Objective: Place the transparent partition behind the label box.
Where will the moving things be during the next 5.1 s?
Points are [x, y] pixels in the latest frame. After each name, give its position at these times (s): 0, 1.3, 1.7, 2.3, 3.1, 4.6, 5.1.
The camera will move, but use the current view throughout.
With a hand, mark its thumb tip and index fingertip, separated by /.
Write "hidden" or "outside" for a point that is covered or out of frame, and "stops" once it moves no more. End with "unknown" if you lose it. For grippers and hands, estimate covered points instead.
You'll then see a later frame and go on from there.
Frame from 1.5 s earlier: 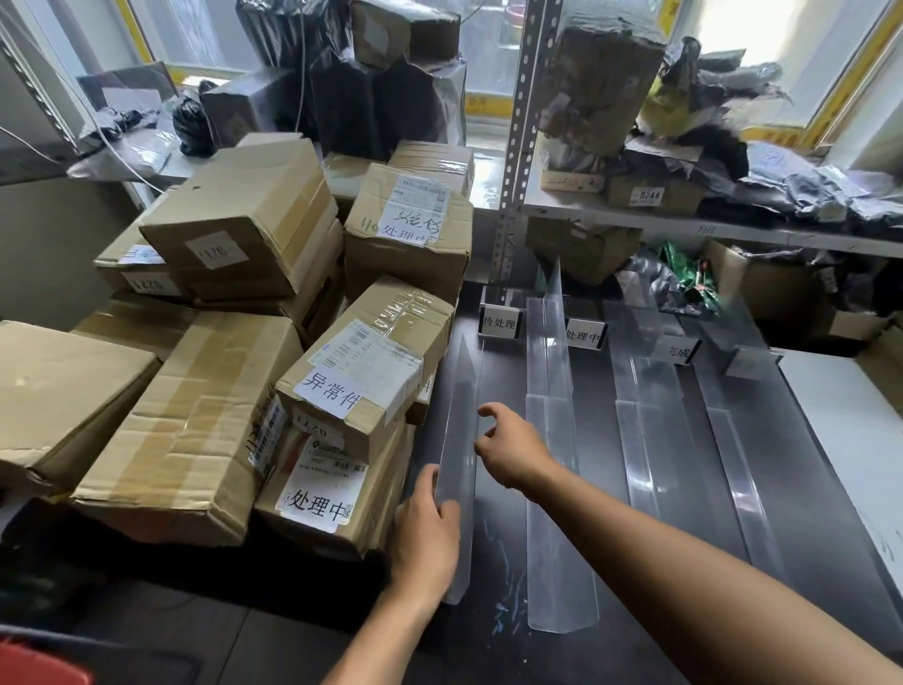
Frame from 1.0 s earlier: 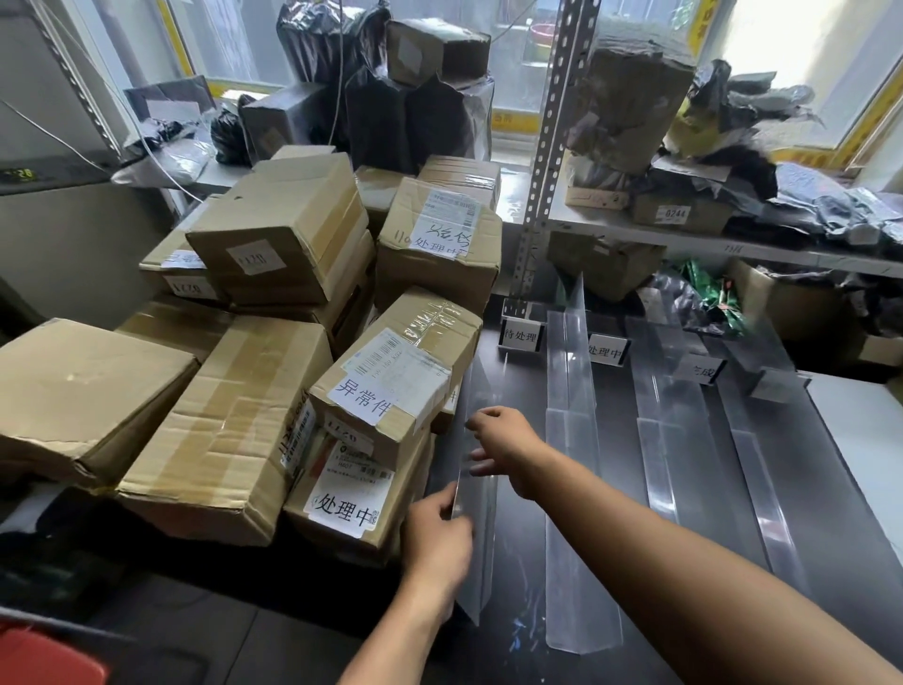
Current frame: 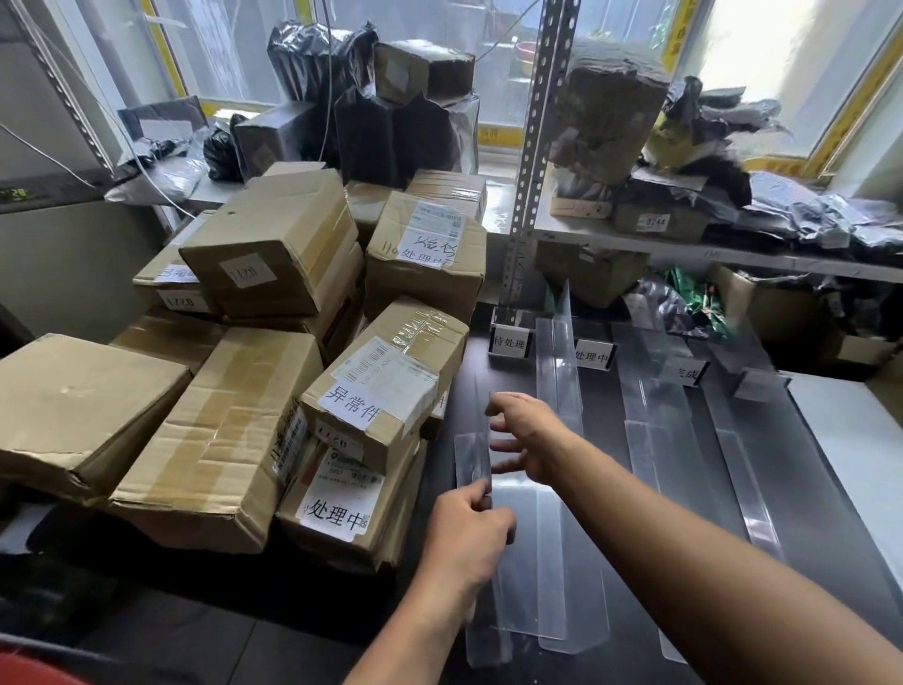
transparent plastic partition: [481, 508] [594, 377] [818, 325] [900, 376] [826, 408] [824, 418] [824, 418]
left hand: [508, 524]/[522, 491] [651, 462]/[643, 382] outside outside outside/[894, 411] outside/[875, 386] outside/[896, 321]
right hand: [486, 413]/[481, 406] [630, 342]/[612, 307] [870, 291]/[846, 258] outside/[902, 301] [856, 378]/[835, 354] [899, 358]/[874, 374] outside

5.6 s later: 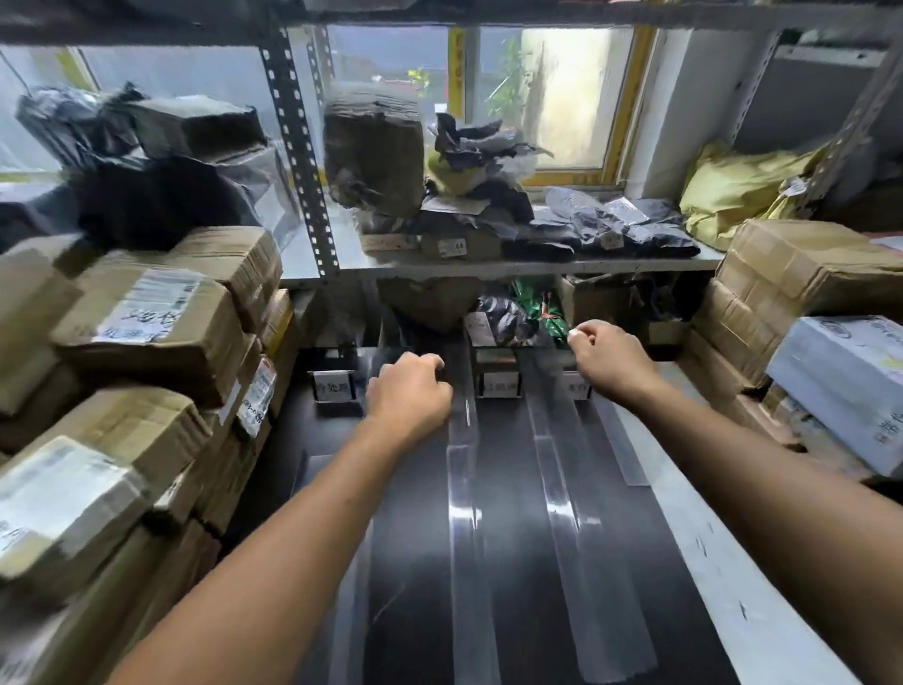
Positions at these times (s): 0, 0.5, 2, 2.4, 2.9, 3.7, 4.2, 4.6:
transparent plastic partition: [322, 544] [322, 544] [263, 590] [256, 566] [256, 502] [620, 347] [733, 471] [705, 533]
left hand: [438, 381]/[442, 364] [281, 516]/[295, 501] [194, 658]/[218, 600] [200, 604]/[218, 567] [278, 564]/[266, 500] [744, 405]/[669, 320] [831, 511]/[758, 439] [767, 568]/[699, 491]
right hand: [571, 332]/[568, 337] [357, 423]/[358, 428] [257, 516]/[267, 494] [252, 513]/[260, 476] [272, 456]/[274, 422] [636, 264]/[621, 266] [707, 392]/[691, 382] [675, 459]/[659, 438]

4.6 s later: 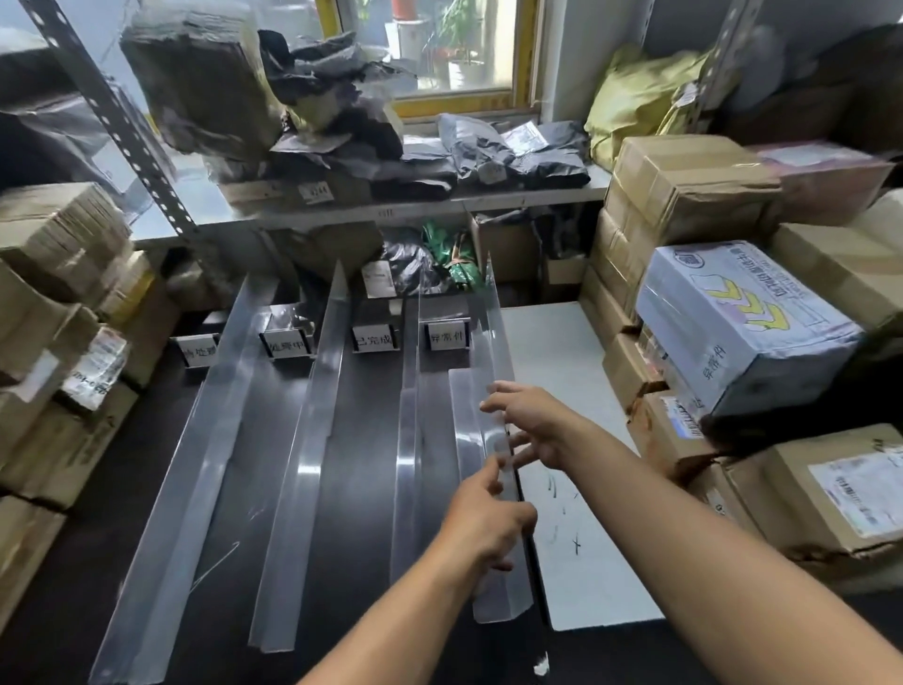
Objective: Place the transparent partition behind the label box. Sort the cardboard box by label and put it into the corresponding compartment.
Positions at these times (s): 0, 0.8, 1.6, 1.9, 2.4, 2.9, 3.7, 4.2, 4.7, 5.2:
transparent plastic partition: [490, 480] [511, 501] [520, 516] [523, 515] [513, 500] stops
left hand: [527, 513]/[496, 439] [540, 546]/[515, 472] [551, 539]/[516, 476] [558, 530]/[518, 477] [509, 426]/[494, 397] [173, 366]/[174, 350] outside outside outside outside
right hand: [482, 407]/[484, 386] [505, 438]/[507, 424] [506, 442]/[506, 441] [509, 442]/[510, 442] [536, 379]/[541, 395] [337, 283]/[338, 297] outside outside outside outside

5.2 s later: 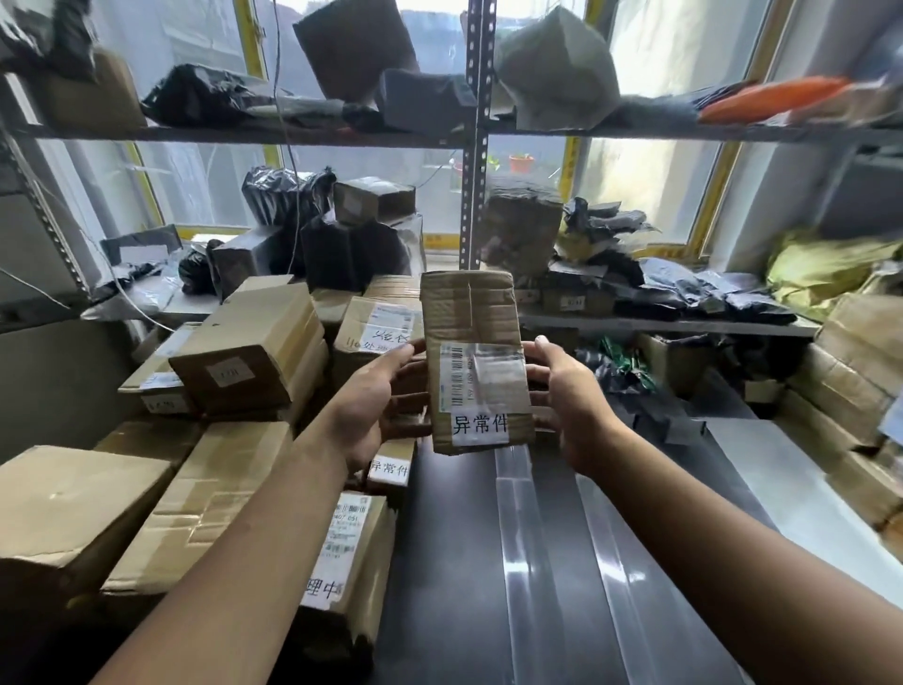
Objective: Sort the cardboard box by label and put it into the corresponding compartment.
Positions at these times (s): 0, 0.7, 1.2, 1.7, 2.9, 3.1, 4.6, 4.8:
taped cardboard box labeled 异常件: [476, 362] [700, 370] [763, 397] [735, 444] [737, 461] [723, 464] stops
left hand: [407, 345]/[442, 354] [687, 357]/[688, 350] [762, 369]/[774, 383] [748, 414]/[760, 424] [771, 444]/[767, 447] [763, 440]/[748, 431] [417, 391]/[415, 385] [367, 360]/[373, 356]
right hand: [538, 340]/[500, 353] [778, 356]/[743, 362] [844, 377]/[810, 390] [790, 412]/[769, 427] [770, 431]/[757, 441] [773, 428]/[760, 436] [506, 396]/[499, 397] [469, 390]/[463, 394]

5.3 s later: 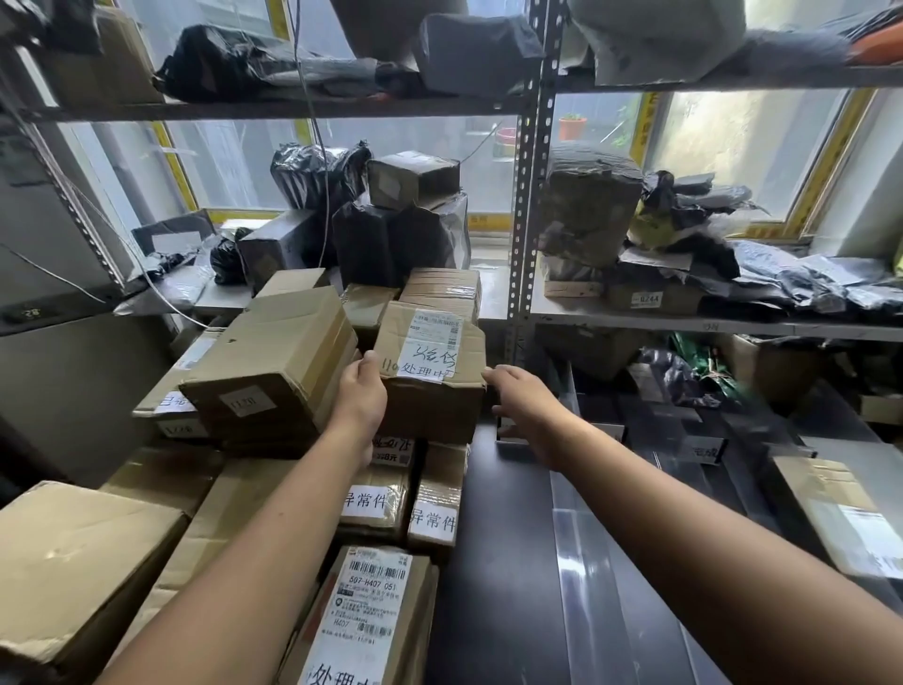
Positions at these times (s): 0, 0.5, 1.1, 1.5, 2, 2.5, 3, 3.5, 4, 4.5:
squarish cardboard box labeled 处理中: [429, 367] [431, 388] [454, 354] [459, 298] [557, 313] [669, 353] [643, 414] [631, 433] [629, 448] [637, 453]
left hand: [372, 346]/[382, 361] [372, 345]/[390, 380] [360, 324]/[405, 339] [356, 289]/[401, 323] [448, 286]/[508, 324] [612, 320]/[650, 361] [624, 382]/[654, 401] [607, 407]/[617, 411] [611, 430]/[617, 425] [620, 420]/[622, 413]
right hand: [487, 372]/[476, 379] [509, 369]/[487, 387] [528, 312]/[489, 333] [563, 247]/[513, 265] [662, 289]/[624, 288] [801, 337]/[758, 343] [739, 390]/[726, 383] [698, 403]/[686, 413] [680, 408]/[671, 424] [674, 410]/[666, 420]

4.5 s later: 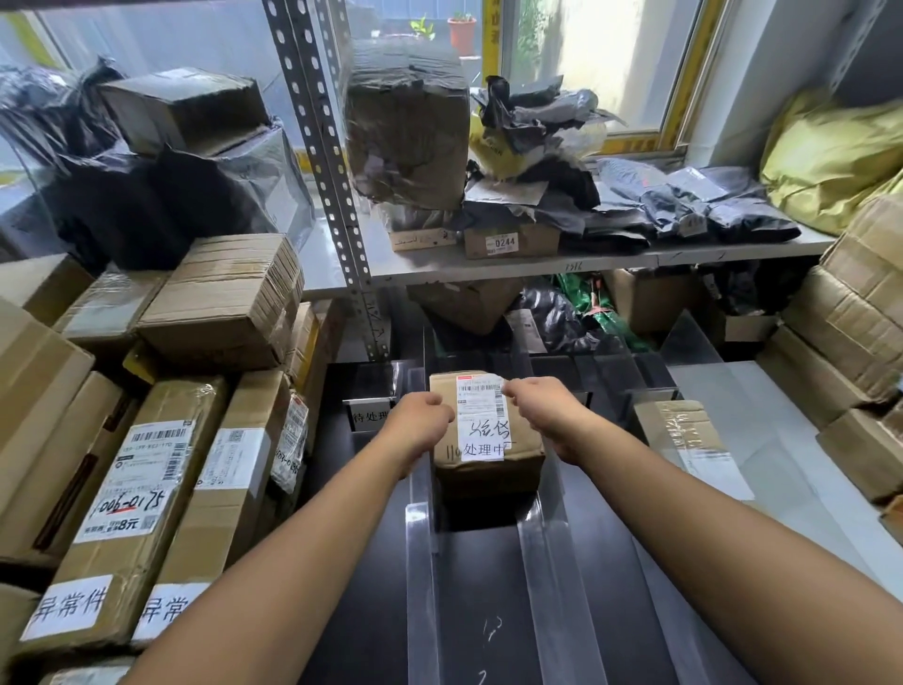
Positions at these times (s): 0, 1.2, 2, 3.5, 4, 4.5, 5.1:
long narrow cardboard box labeled 异常件: [226, 494] [226, 494] [198, 516] [266, 485] [241, 469] [505, 503] outside
left hand: [446, 411]/[454, 398] [55, 573]/[88, 532] [123, 589]/[163, 574] [170, 499]/[229, 513] [90, 500]/[160, 506] [405, 561]/[468, 606] outside
right hand: [506, 390]/[497, 403] [240, 511]/[246, 508] [181, 555]/[177, 560] [281, 478]/[241, 504] [252, 475]/[215, 498] [594, 569]/[515, 562] outside

